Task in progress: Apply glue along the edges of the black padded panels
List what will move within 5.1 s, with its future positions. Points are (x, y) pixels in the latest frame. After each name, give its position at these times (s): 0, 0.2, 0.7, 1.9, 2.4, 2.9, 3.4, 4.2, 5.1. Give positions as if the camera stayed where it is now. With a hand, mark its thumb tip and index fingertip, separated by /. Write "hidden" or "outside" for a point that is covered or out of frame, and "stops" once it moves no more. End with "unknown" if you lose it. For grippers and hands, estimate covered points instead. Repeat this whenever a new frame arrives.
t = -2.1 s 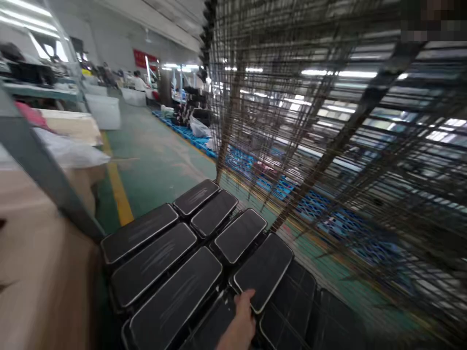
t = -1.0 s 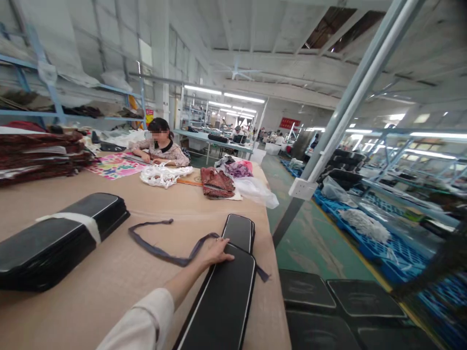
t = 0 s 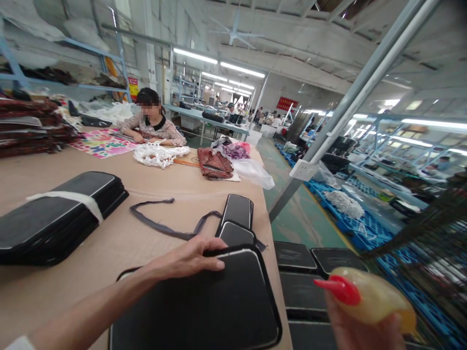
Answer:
glue squeeze bottle with red nozzle: (369, 297) (350, 282) (306, 264) (280, 263) (282, 265) (290, 268) (301, 276) (289, 277) (287, 283)
black padded panel with white piping: (201, 301) (182, 321) (173, 333) (164, 319) (164, 324) (168, 311) (172, 300) (170, 304) (165, 286)
left hand: (224, 265)/(230, 261) (221, 294)/(226, 298) (203, 323)/(218, 317) (209, 314)/(215, 320) (209, 315)/(218, 319) (209, 294)/(217, 296) (210, 266)/(210, 270) (207, 258)/(205, 262) (200, 241)/(198, 248)
right hand: (389, 307)/(370, 288) (366, 291)/(352, 270) (314, 268)/(312, 245) (285, 272)/(280, 230) (288, 274)/(278, 233) (293, 274)/(292, 243) (301, 281)/(314, 261) (289, 282)/(297, 261) (288, 288)/(293, 273)

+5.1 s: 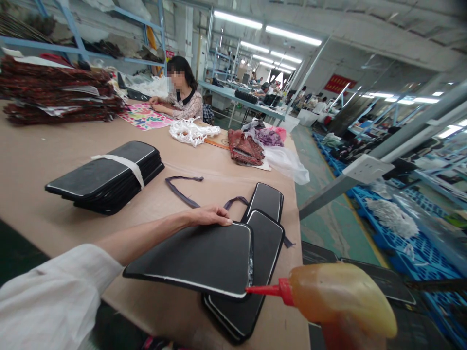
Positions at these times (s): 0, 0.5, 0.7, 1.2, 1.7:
glue squeeze bottle with red nozzle: (337, 297) (340, 290) (341, 287) (343, 281) (330, 279)
black padded panel with white piping: (198, 259) (197, 262) (197, 264) (187, 273) (188, 275)
left hand: (234, 225)/(230, 230) (231, 214)/(223, 219) stops

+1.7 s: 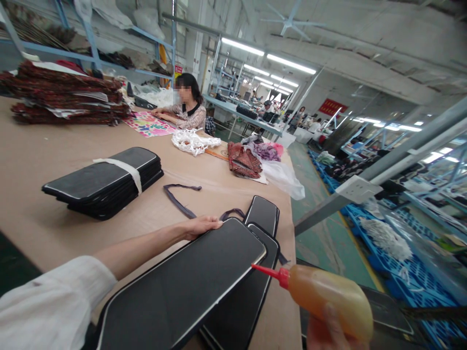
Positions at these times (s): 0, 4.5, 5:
glue squeeze bottle with red nozzle: (326, 299) (278, 299) (316, 305)
black padded panel with white piping: (182, 289) (237, 254) (230, 251)
left hand: (226, 225)/(219, 230) (208, 252)/(213, 257) (255, 246)/(264, 239)
right hand: (320, 302)/(342, 297) (292, 302)/(279, 291) unknown

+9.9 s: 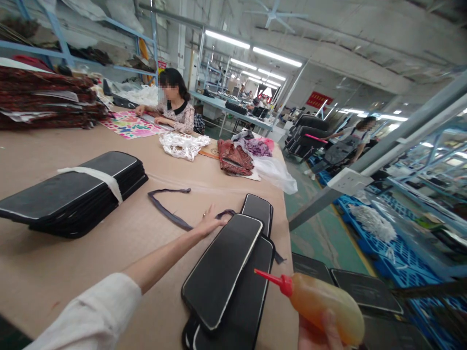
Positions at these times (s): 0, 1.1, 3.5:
glue squeeze bottle with red nozzle: (323, 306) (324, 292) (297, 291)
left hand: (225, 227)/(212, 211) (201, 248)/(210, 229) unknown
right hand: (329, 308)/(346, 301) (329, 296)/(338, 282) (319, 309)/(318, 292)

